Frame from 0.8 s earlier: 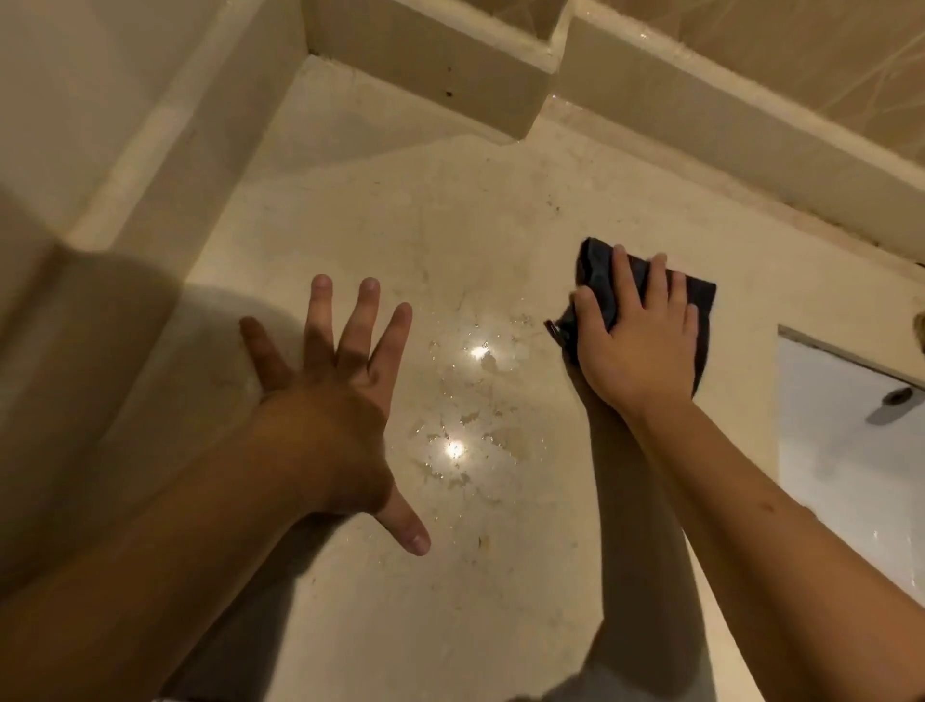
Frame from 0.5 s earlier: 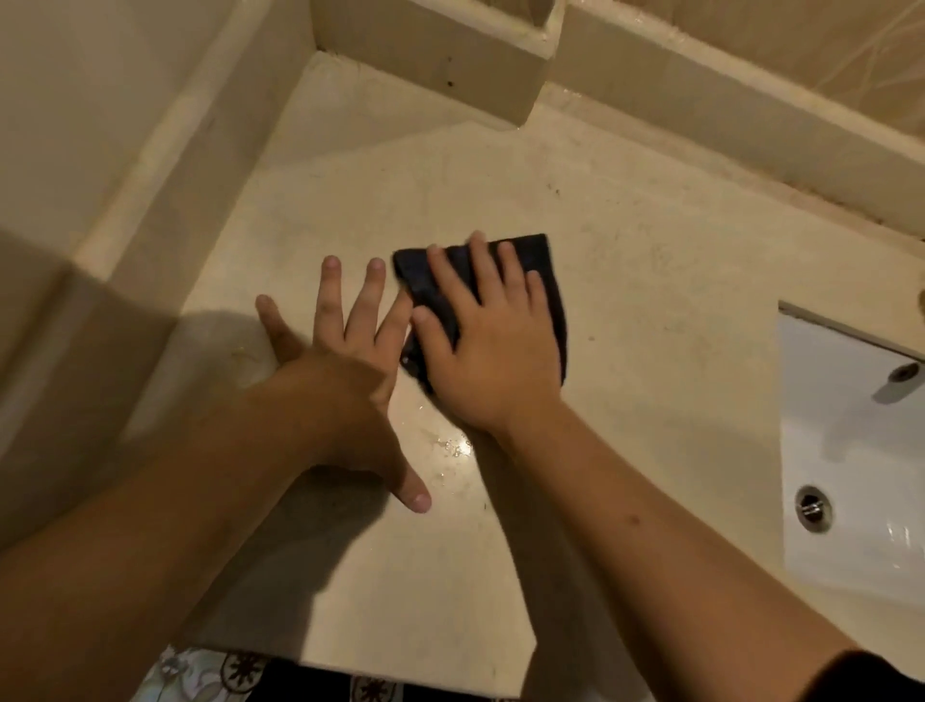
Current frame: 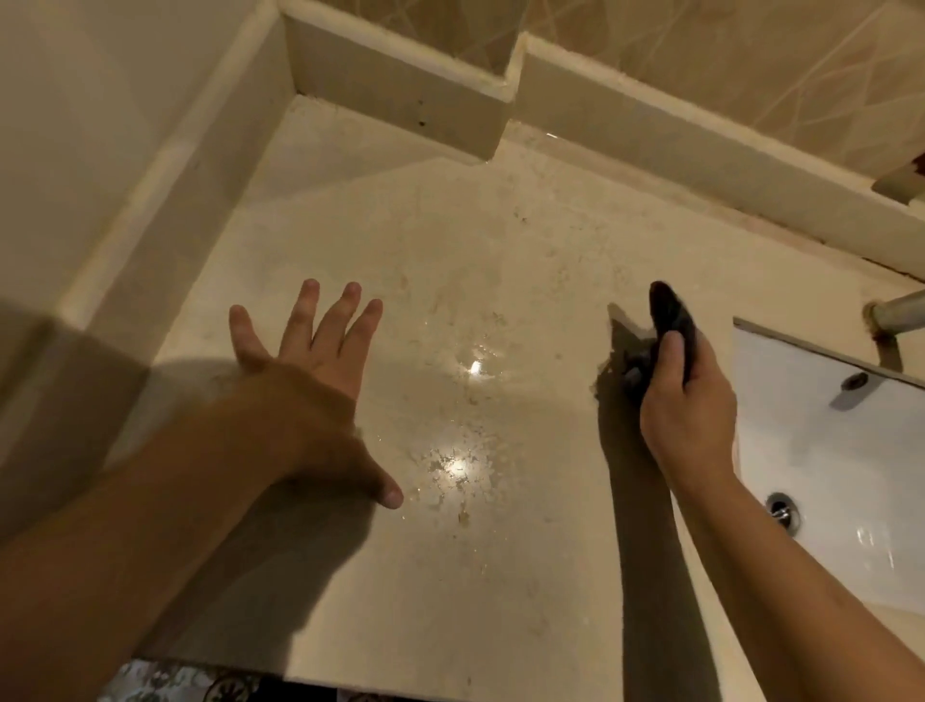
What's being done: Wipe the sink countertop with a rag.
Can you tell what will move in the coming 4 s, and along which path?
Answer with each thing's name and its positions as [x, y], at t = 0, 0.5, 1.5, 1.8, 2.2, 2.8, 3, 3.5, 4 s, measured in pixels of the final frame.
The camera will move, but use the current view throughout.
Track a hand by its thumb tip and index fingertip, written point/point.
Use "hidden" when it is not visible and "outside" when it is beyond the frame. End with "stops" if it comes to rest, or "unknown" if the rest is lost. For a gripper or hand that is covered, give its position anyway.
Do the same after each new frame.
dark cleaning rag: [661, 336] [424, 346] [387, 439] [551, 427] [626, 431] [501, 547] [671, 530] [497, 532] [693, 550]
right hand: [670, 338]/[657, 321] [400, 351]/[398, 312] [354, 451]/[365, 411] [549, 438]/[554, 408] [639, 441]/[637, 409] [500, 565]/[508, 534] [674, 545]/[681, 514] [485, 559]/[486, 541] [699, 564]/[688, 531]

